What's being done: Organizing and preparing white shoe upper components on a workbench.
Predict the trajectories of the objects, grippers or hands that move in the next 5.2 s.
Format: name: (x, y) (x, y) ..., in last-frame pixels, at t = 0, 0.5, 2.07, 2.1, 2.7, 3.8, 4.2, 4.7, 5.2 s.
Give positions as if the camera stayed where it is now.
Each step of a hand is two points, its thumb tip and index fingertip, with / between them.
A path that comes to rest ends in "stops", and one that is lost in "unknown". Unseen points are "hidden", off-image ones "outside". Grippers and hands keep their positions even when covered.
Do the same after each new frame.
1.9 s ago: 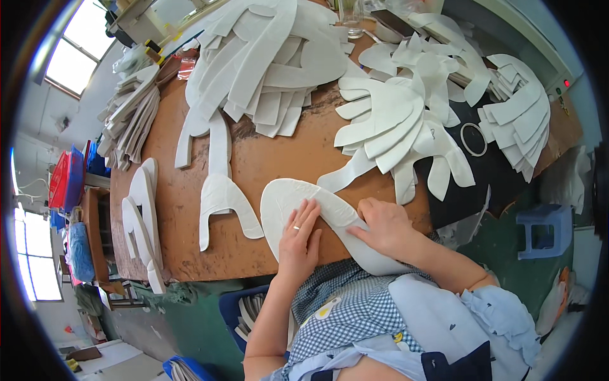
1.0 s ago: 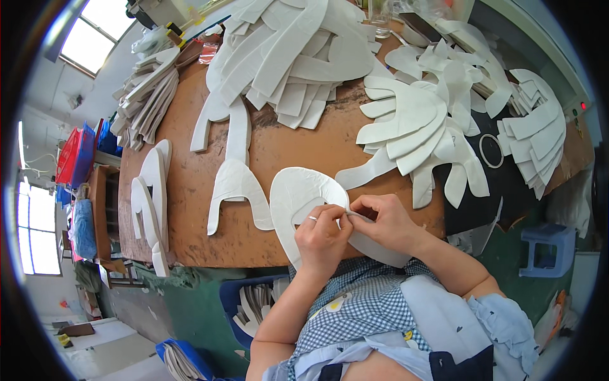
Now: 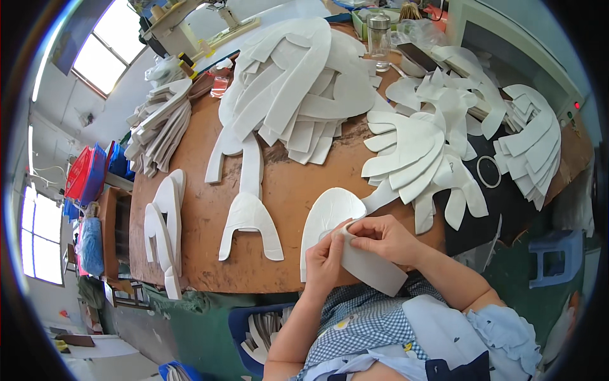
large white U-shaped shoe upper: (338, 207) (326, 237) hidden hidden hidden hidden hidden hidden hidden
thin white U-shaped backing paper: hidden (319, 261) (318, 206) (325, 206) (329, 233) (335, 222) (337, 217) (336, 219) (334, 222)
left hand: (343, 236)/(347, 224) (285, 229)/(308, 232) (303, 245)/(325, 233) (311, 248)/(333, 235) (340, 252)/(336, 243) (336, 251)/(331, 232) (333, 234)/(336, 225) (331, 234)/(330, 233) (330, 237)/(330, 235)
right hand: (353, 244)/(344, 235) (375, 252)/(363, 232) (339, 240)/(337, 235) (343, 237)/(340, 232) (345, 256)/(334, 238) (342, 237)/(342, 233) (342, 231)/(344, 227) (343, 235)/(341, 232) (341, 239)/(339, 234)

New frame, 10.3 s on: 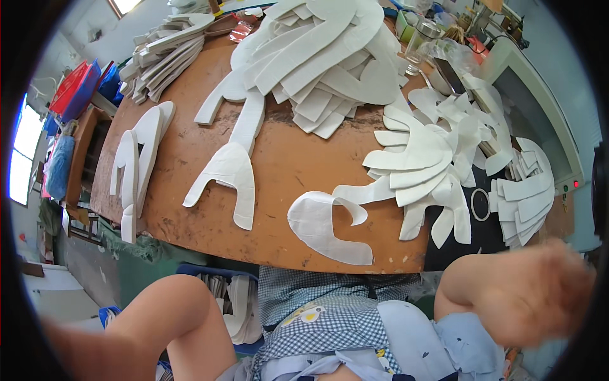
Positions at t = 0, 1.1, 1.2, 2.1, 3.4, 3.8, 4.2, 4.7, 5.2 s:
thin white U-shaped backing paper: (310, 217) (321, 211) (312, 219) (323, 229) (299, 215) (298, 213) (297, 213) (298, 213) (293, 205)
right hand: (512, 257)/(507, 250) (315, 241)/(311, 223) (323, 236)/(314, 223) (337, 217)/(331, 217) (321, 230)/(319, 230) (320, 228)/(317, 228) (319, 229)/(315, 228) (318, 228)/(315, 230) (326, 219)/(329, 216)

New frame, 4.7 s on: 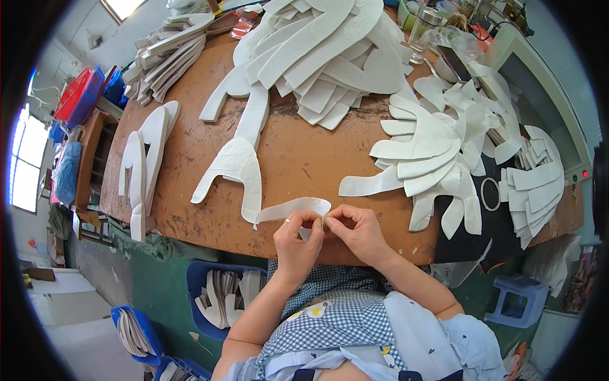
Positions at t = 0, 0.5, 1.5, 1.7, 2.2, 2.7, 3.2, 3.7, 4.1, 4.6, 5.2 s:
white U-shaped piece marked 6-8: (459, 185) (459, 185) (459, 185) (461, 181) (457, 195) (495, 188) (335, 185) (326, 214) (183, 195) (457, 113) (467, 187)
cream U-shaped toe piece: hidden hidden hidden hidden hidden hidden (314, 202) (359, 183) (421, 161) (347, 188) (370, 171)
left hand: (319, 223)/(316, 221) (336, 238)/(335, 217) (328, 226)/(332, 222) (330, 225)/(334, 223) (330, 234)/(335, 230) (348, 248)/(353, 238) (350, 222)/(343, 213) (316, 214)/(317, 216) (172, 234)/(167, 214) (445, 194)/(457, 176) (335, 210)/(341, 196)
right hand: (328, 221)/(325, 223) (336, 211)/(338, 209) (472, 158)/(479, 158) (464, 185)/(474, 185) (483, 194)/(487, 191) (500, 219)/(505, 206) (347, 253)/(355, 204) (375, 207)/(366, 192) (440, 180)/(434, 168) (396, 203)/(390, 188) (400, 215)/(387, 195)

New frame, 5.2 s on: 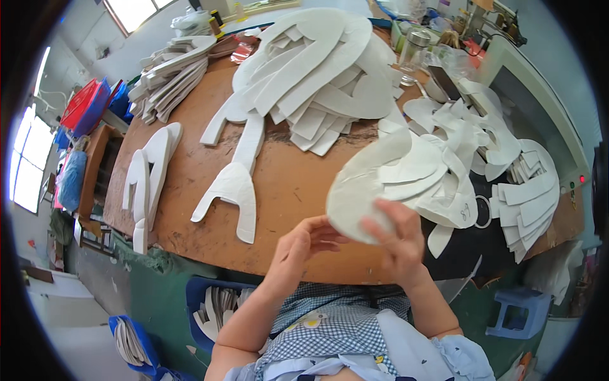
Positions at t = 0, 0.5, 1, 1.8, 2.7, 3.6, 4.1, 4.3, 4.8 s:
cream U-shaped toe piece: (354, 195) (320, 216) (321, 221) (321, 234) (331, 218) (315, 241) (325, 252) stops
white U-shaped toe piece: hidden hidden hidden hidden hidden (336, 212) (343, 217) (343, 225) (302, 232)
translucent film scrap: hidden hidden hidden hidden hidden (346, 242) (356, 231) (363, 229) (461, 217)
left hand: (320, 232)/(327, 219) (304, 231)/(317, 221) (304, 240)/(321, 232) (296, 235)/(313, 230) (332, 253)/(322, 230) (299, 234)/(303, 230) (315, 232)/(305, 211) (331, 231)/(322, 214) (283, 230)/(288, 235)
right hand: (383, 236)/(369, 217) (335, 253)/(331, 233) (324, 246)/(325, 243) (359, 218)/(353, 212) (335, 238)/(330, 239) (356, 230)/(356, 231) (370, 225)/(370, 226) (373, 226)/(372, 228) (496, 200)/(491, 193)

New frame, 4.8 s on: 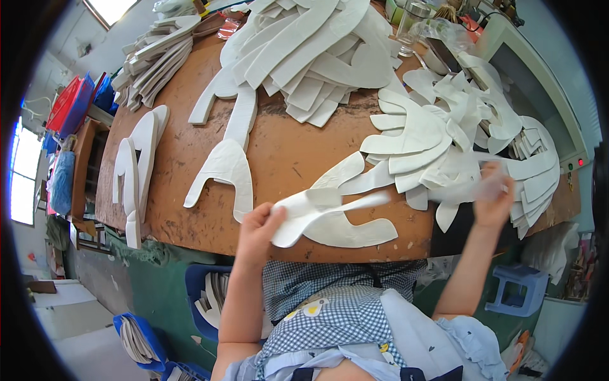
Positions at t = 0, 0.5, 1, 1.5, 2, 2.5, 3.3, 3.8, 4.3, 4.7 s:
cream U-shaped toe piece: (328, 229) (328, 229) (323, 203) (274, 210) (322, 197) (322, 212) (327, 202) (372, 142) (431, 147) (431, 147)
white U-shaped toe piece: (303, 210) (346, 213) (376, 183) (441, 149) (439, 160) stops
thin white U-shaped backing paper: hidden hidden hidden hidden hidden (296, 194) (305, 202) (253, 215) (318, 195) (382, 190)
left hand: (283, 209)/(288, 214) (328, 200)/(344, 207) (312, 220)/(294, 211) (250, 203)/(259, 201) (322, 222)/(319, 209) (317, 219)/(314, 217) (302, 215)/(301, 213) (218, 225)/(226, 220) (306, 201)/(304, 196) (213, 174)/(201, 161)
right hand: (502, 175)/(496, 167) (367, 254)/(382, 201) (386, 194)/(374, 182) (458, 162)/(460, 155) (330, 226)/(329, 195) (333, 225)/(321, 209) (343, 208)/(330, 201) (407, 148)/(401, 138) (326, 232)/(320, 205) (397, 196)/(389, 181)

